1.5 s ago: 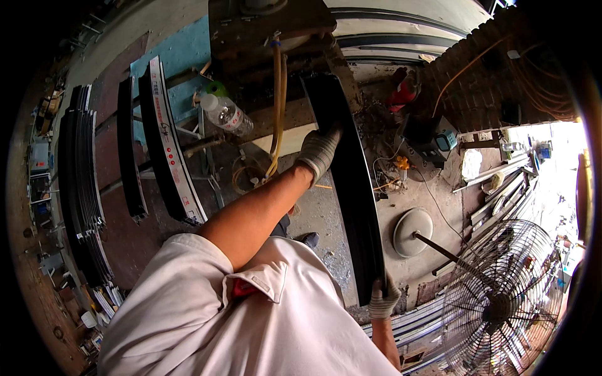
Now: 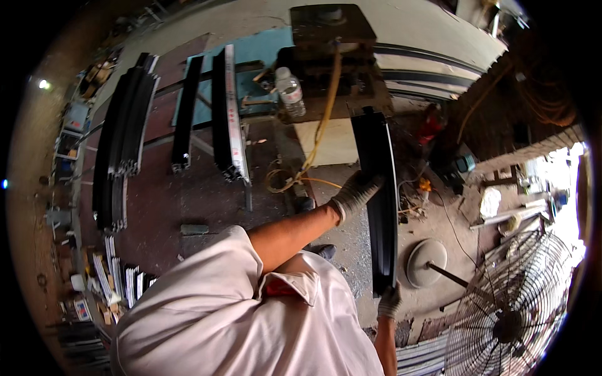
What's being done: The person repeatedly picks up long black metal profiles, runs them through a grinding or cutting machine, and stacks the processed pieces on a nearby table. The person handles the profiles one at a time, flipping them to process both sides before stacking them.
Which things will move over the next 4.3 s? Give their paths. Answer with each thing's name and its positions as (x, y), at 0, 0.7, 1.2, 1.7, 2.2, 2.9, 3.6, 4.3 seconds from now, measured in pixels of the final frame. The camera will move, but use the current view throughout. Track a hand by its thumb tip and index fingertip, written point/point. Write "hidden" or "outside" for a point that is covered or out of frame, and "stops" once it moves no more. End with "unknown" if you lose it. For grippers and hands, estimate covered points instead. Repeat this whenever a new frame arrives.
long black metal profile: (379, 197) (284, 128) (185, 109) (190, 110) (188, 113) stops
long black metal profile: (227, 113) (227, 113) (227, 113) (227, 113) (223, 111) (234, 124) (350, 222) (367, 186)
left hand: (382, 177)/(383, 173) (309, 176)/(305, 168) (187, 117)/(189, 116) (187, 114)/(185, 123) (179, 122)/(175, 128) (222, 106)/(231, 114) (347, 174)/(346, 171) (365, 116)/(353, 122)
right hand: (389, 285)/(391, 279) (338, 216)/(341, 207) (247, 177)/(255, 163) (247, 169)/(259, 154) (241, 155)/(253, 154) (285, 179)/(283, 178) (373, 306)/(374, 299) (385, 273)/(385, 263)

